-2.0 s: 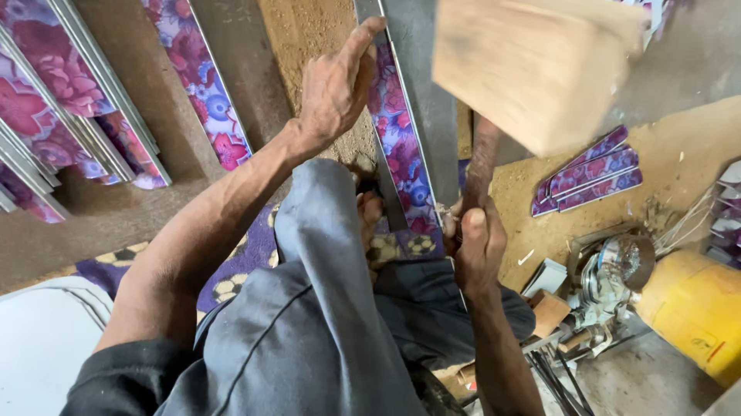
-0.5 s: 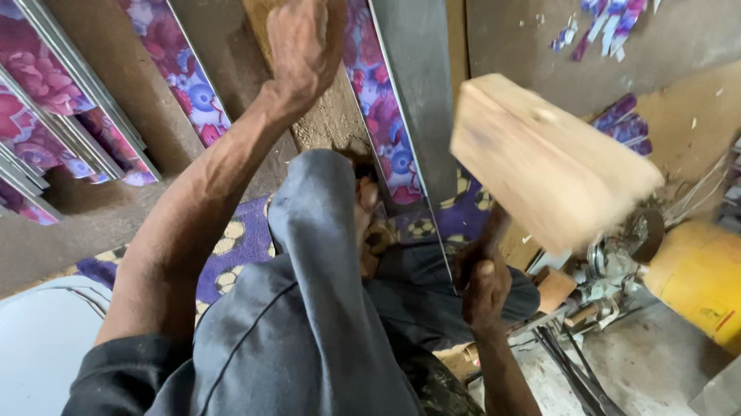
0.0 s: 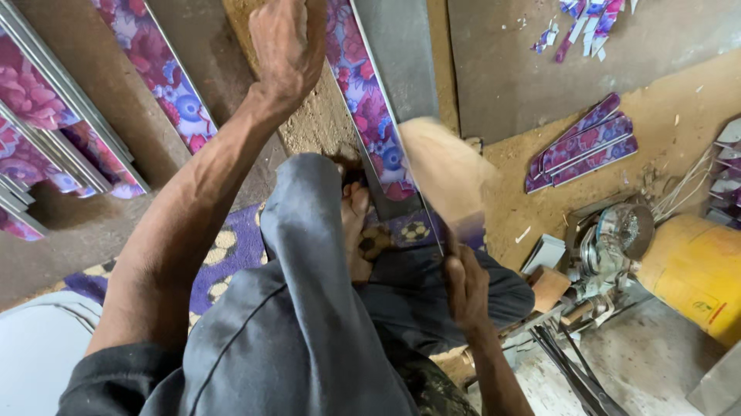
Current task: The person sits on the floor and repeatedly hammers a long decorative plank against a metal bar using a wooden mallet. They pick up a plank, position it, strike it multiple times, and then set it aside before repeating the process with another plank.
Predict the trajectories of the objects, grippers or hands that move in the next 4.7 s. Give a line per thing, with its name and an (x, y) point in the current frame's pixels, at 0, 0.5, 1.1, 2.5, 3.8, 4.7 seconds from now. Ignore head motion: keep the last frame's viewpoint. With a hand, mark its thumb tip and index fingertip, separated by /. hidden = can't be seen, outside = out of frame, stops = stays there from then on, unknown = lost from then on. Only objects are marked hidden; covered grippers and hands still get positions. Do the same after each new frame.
wooden mallet: (446, 173) (497, 229) (561, 198) (489, 144) (550, 70) (638, 40)
purple floral plank: (368, 108) (371, 106) (379, 113) (386, 117) (441, 75) (439, 73)
thin metal rod: (390, 119) (392, 119) (394, 112) (390, 92) (441, 94) (444, 110)
right hand: (465, 272)/(451, 264) (469, 278)/(457, 258) (479, 249)/(459, 228) (448, 225)/(457, 233) (495, 186)/(489, 190) (528, 149)/(514, 139)

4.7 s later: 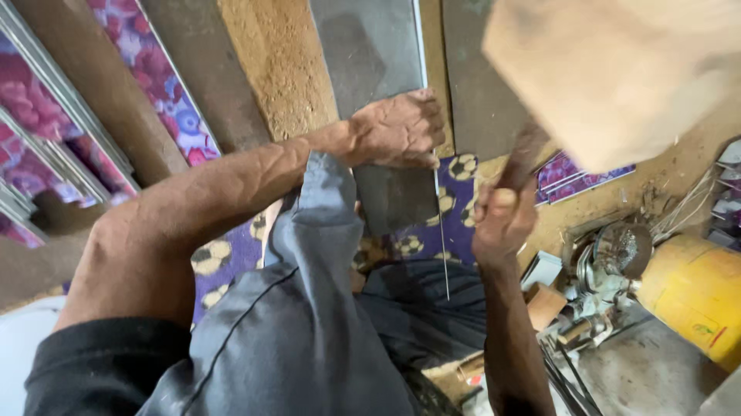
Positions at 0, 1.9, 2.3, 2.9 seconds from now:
wooden mallet: (608, 81) (434, 132) (578, 161) (514, 183)
purple floral plank: (427, 98) hidden (453, 109) (426, 144)
thin metal rod: (432, 133) hidden (457, 170) (431, 173)
right hand: (505, 177)/(495, 165) (403, 212)/(419, 208) (462, 230)/(474, 236) (437, 257)/(441, 257)

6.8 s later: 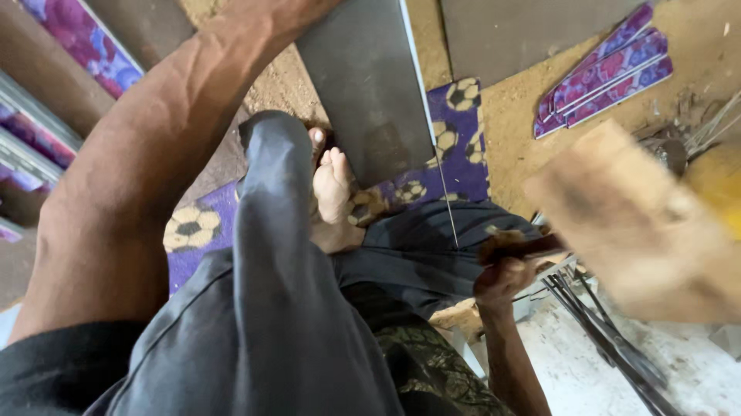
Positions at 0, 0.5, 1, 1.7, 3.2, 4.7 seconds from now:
wooden mallet: (643, 225) (569, 130) (540, 7) (714, 53) (580, 3) (531, 4)
purple floral plank: hidden hidden (408, 34) (412, 49) (371, 3) (383, 13)
thin metal rod: hidden hidden (416, 60) (401, 11) outside (416, 45)
right hand: (514, 251)/(493, 238) (509, 231)/(497, 222) (444, 149)/(452, 138) (515, 150)/(507, 135) (508, 133)/(488, 136) (510, 140)/(492, 153)

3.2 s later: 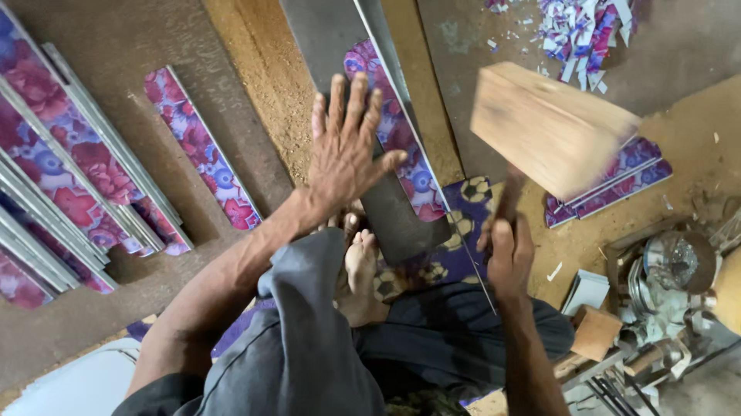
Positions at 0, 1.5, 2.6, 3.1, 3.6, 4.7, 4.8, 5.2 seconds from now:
wooden mallet: (546, 131) (513, 130) (458, 152) stops
purple floral plank: (396, 131) (403, 135) (380, 140) (593, 334) (616, 171) stops
purple floral plank: (203, 148) (203, 148) (203, 148) (203, 148) (203, 148) (344, 73) stops
thin metal rod: (412, 127) (428, 157) (391, 58) (374, 102) (357, 143) (407, 89) (404, 98) (370, 101)
left hand: (402, 160)/(378, 91) (398, 140)/(375, 65) outside unknown
right hand: (504, 221)/(491, 224) (509, 227)/(498, 238) (441, 188)/(435, 183) (585, 368)/(578, 369) (460, 291)/(470, 268) (439, 256)/(435, 246) (438, 256)/(436, 245) (425, 249)/(433, 237)

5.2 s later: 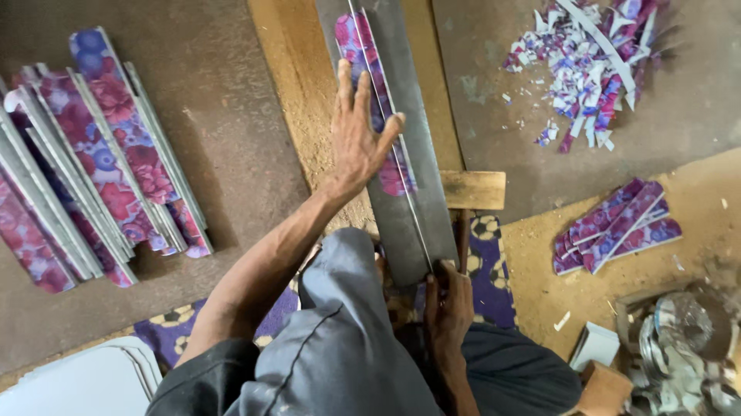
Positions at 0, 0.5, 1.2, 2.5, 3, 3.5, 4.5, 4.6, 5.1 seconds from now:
wooden mallet: (471, 192) (472, 194) (492, 171) (502, 243) (465, 213) (528, 264) (452, 183) (465, 173) (429, 129)
purple floral plank: (375, 104) (358, 110) (372, 123) (377, 145) (376, 158) (383, 170) (388, 183) stops
thin metal rod: (394, 133) (386, 157) (401, 168) (405, 194) (403, 190) (407, 189) (403, 189) (405, 192) (406, 196)
left hand: (397, 113)/(363, 64) (366, 120)/(353, 84) (364, 147)/(382, 113) (358, 154)/(377, 117) (365, 180)/(372, 137) (349, 96)/(352, 109) (351, 126)/(363, 79) stops
right hand: (433, 277)/(441, 265) (456, 268)/(467, 260) (467, 272)/(460, 273) (459, 313)/(458, 299) (463, 306)/(458, 316) (473, 333)/(463, 313) (461, 288)/(451, 295) (461, 281)/(451, 289) (455, 246)/(445, 253)

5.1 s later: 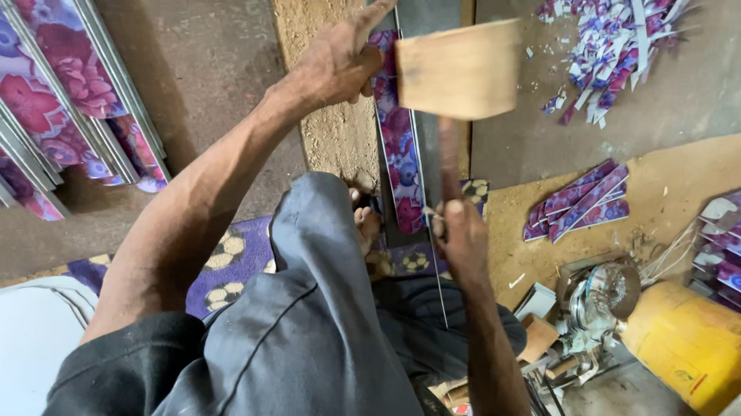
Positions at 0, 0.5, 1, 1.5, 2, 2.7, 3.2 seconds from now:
wooden mallet: (457, 75) (500, 69) (489, 64) (468, 78) (548, 173) (545, 309) (488, 227)
left hand: (367, 53)/outside (367, 51)/outside (372, 53)/(390, 4) (368, 57)/outside (373, 61)/(389, 4) (365, 59)/(366, 68) (370, 62)/(365, 77)
right hand: (462, 212)/(445, 216) (462, 195)/(445, 201) (465, 202)/(447, 208) (461, 217)/(450, 220) (473, 264)/(453, 258) (472, 325)/(457, 312) (464, 304)/(458, 286)

